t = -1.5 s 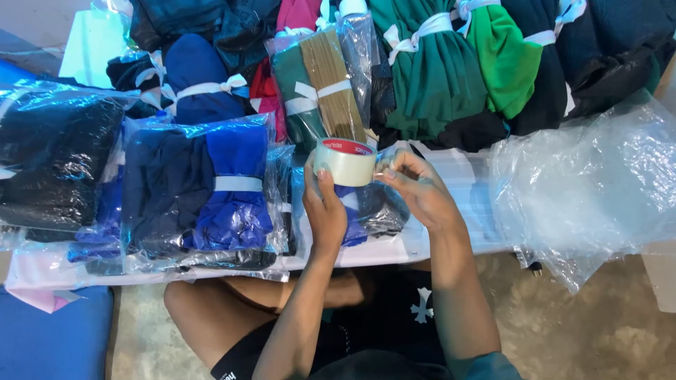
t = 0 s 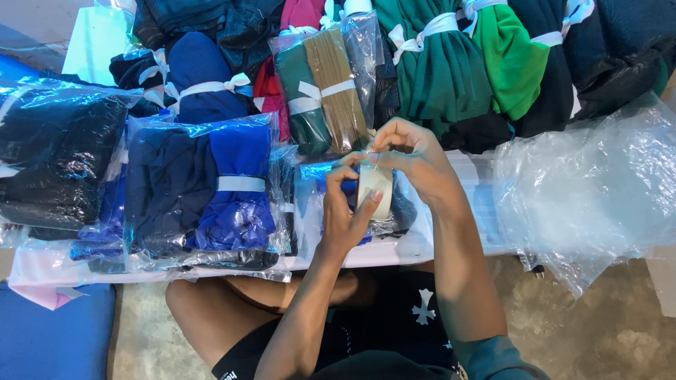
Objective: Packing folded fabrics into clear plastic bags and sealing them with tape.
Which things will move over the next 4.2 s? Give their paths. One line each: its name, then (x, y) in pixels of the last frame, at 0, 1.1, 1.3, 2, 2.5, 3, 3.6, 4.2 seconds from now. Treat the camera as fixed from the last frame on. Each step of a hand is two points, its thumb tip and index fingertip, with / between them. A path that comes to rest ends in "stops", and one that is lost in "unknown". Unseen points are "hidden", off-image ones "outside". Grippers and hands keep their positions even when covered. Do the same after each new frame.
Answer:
red and green thread snips: hidden hidden (420, 162) (430, 168) (435, 160) (418, 164) (415, 158) (413, 157)
left hand: (384, 192)/(357, 176) (376, 187)/(375, 160) (378, 188)/(374, 157) (387, 190)/(373, 156) (390, 188)/(373, 153) (394, 187)/(376, 148) (394, 188)/(376, 146) (395, 190)/(367, 138)
right hand: (370, 157)/(372, 147) (383, 127)/(383, 129) (425, 150)/(424, 145) (426, 173)/(431, 166) (431, 148)/(418, 156) (403, 165)/(401, 159) (391, 166)/(391, 157) (390, 163)/(389, 159)

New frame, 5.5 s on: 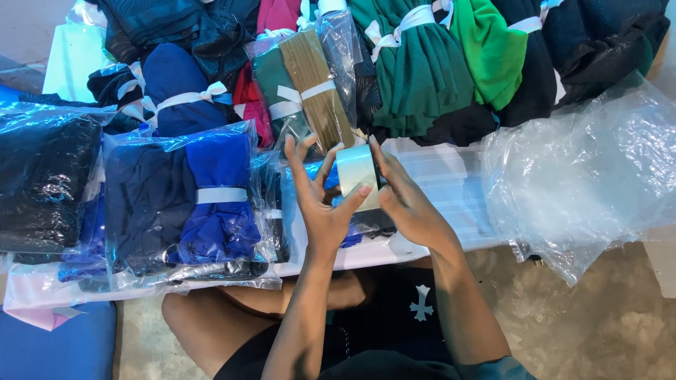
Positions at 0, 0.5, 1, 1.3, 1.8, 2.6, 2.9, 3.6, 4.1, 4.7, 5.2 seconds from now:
roll of clear packing tape: (357, 178) (410, 167) (416, 165) (427, 164) stops
red and green thread snips: (365, 138) (418, 149) (416, 152) (434, 162) stops
small clear bag of blue and black fabric: (346, 203) (346, 203) (346, 203) (346, 203) (346, 203) (346, 203) (341, 195) (339, 188) stops
left hand: (371, 189)/(288, 140) (373, 176)/(365, 153) (375, 172)/(372, 158) (370, 175)/(371, 165) (352, 175)/(367, 171) (339, 182)/(342, 173) (350, 189)/(347, 186) (347, 189)/(347, 177) (335, 189)/(349, 176) (335, 189)/(349, 176) (338, 198)/(348, 173)
right hand: (376, 185)/(368, 141) (396, 175)/(423, 135) (401, 175)/(422, 138) (381, 152)/(373, 148) (371, 167)/(373, 170) (382, 165)/(374, 170) (383, 159)/(374, 162) (367, 169)/(363, 172) (357, 211)/(347, 206) (353, 231)/(345, 212) (359, 221)/(347, 212)

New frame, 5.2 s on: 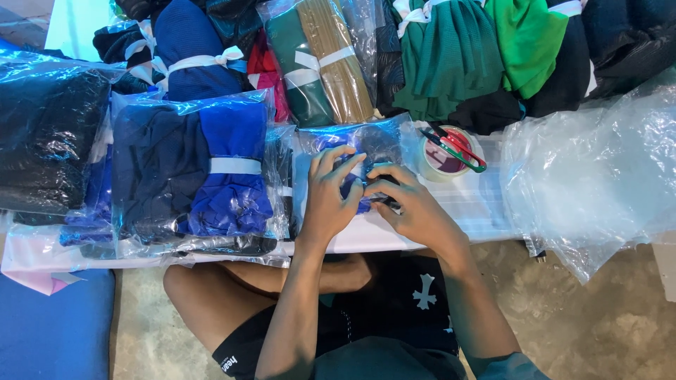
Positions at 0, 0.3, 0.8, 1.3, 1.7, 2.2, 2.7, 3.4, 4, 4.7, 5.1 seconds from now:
small clear bag of blue and black fabric: (357, 171) (357, 170) (357, 169) (356, 170) (356, 168) (357, 169) (357, 168) (357, 169) (356, 170) (376, 148) (373, 147)
left hand: (354, 179)/(366, 155) (363, 186)/(368, 158) (364, 194)/(366, 159) (362, 197)/(365, 157) (376, 202)/(366, 159) (367, 203)/(365, 158) (367, 199)/(365, 158) (360, 188)/(363, 156) (356, 179)/(306, 143) (337, 171)/(304, 125) (337, 155)/(333, 151)
right hand: (374, 205)/(363, 194) (375, 205)/(367, 187) (378, 192)/(368, 187) (380, 193)/(363, 181) (390, 183)/(370, 173) (374, 207)/(364, 185) (374, 198)/(366, 185) (370, 198)/(365, 183) (377, 190)/(370, 182) (400, 185)/(424, 149) (403, 161)/(398, 142)

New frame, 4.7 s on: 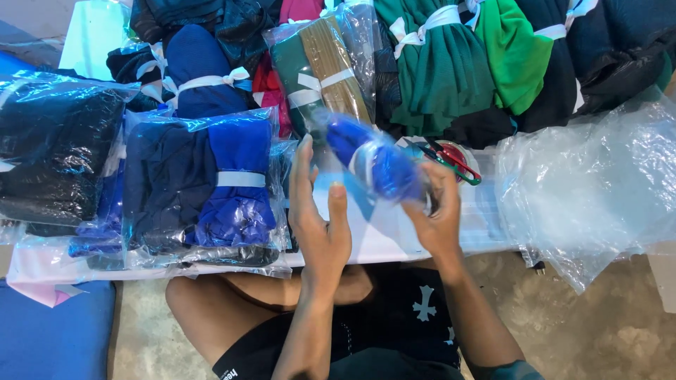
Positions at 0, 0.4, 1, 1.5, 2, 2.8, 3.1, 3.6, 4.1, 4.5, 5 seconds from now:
small clear bag of blue and black fabric: (375, 163) (373, 161) (362, 134) (335, 77) (306, 79) (303, 85) stops
left hand: (338, 183)/(307, 142) (338, 170)/(334, 165) (338, 163)/(297, 147) (354, 155)/(320, 121) (355, 155)/(311, 121) (368, 171)/(329, 135) (372, 166)/(327, 131) (371, 166)/(359, 141) (367, 169)/(373, 153) (363, 169)/(371, 154) (369, 173)/(376, 158)
right hand: (398, 198)/(420, 163) (400, 175)/(395, 156) (381, 152)/(389, 138) (363, 90)/(373, 82) (333, 93)/(355, 82) (342, 120)/(339, 89) (348, 124)/(344, 101) (368, 139)/(360, 117) (412, 174)/(435, 139) (429, 171)/(448, 141) (397, 187)/(402, 171)

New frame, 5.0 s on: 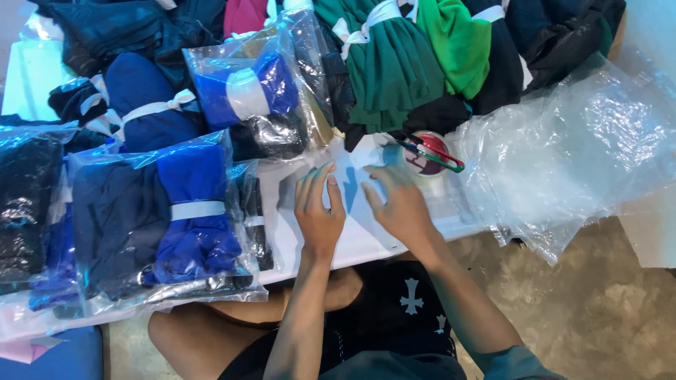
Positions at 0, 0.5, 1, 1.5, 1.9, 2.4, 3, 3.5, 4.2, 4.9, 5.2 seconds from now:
empty clear plastic bag: hidden (569, 151) (573, 145) (453, 118) (378, 131) (368, 140) (352, 164) (349, 165) (343, 174) stops
left hand: (330, 177)/(334, 162) (464, 174)/(485, 151) (492, 200)/(486, 156) (372, 191)/(358, 158) (286, 190)/(282, 177) (338, 194)/(330, 172) (324, 194)/(324, 169) (366, 192)/(346, 167) (344, 192)/(347, 184) stops
right hand: (361, 187)/(363, 171) (481, 181)/(499, 151) (509, 146)/(509, 142) (376, 191)/(366, 168) (325, 210)/(320, 185) (317, 224)/(312, 195) (349, 204)/(344, 180) (372, 190)/(359, 177) (431, 145)/(434, 132) (414, 139)/(413, 122) (416, 144)/(409, 124)

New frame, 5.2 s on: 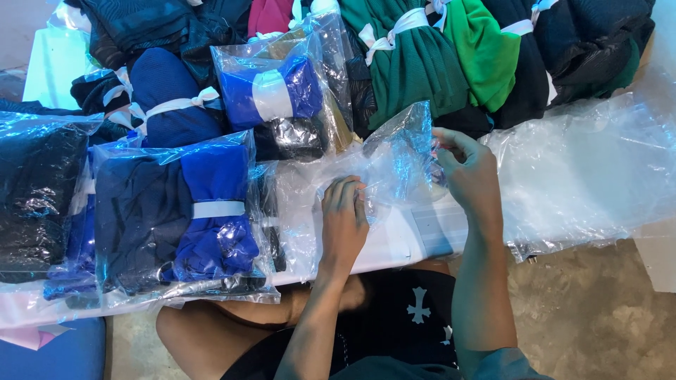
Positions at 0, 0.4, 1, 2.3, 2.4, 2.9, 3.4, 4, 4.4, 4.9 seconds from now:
left hand: (361, 194)/(366, 189) (360, 194)/(365, 189) (361, 194)/(365, 188) (362, 194)/(365, 189) (362, 194)/(365, 189) (360, 193)/(363, 188) (361, 192)/(363, 186) (361, 191)/(363, 186) (366, 202)/(368, 191) (380, 205)/(373, 186)
right hand: (440, 152)/(433, 131) (443, 156)/(432, 134) (442, 136)/(436, 135) (436, 135)/(430, 133) (437, 136)/(432, 133) (463, 162)/(453, 163) (420, 195)/(409, 201) (446, 183)/(446, 165) (470, 178)/(463, 170) (388, 192)/(382, 175)

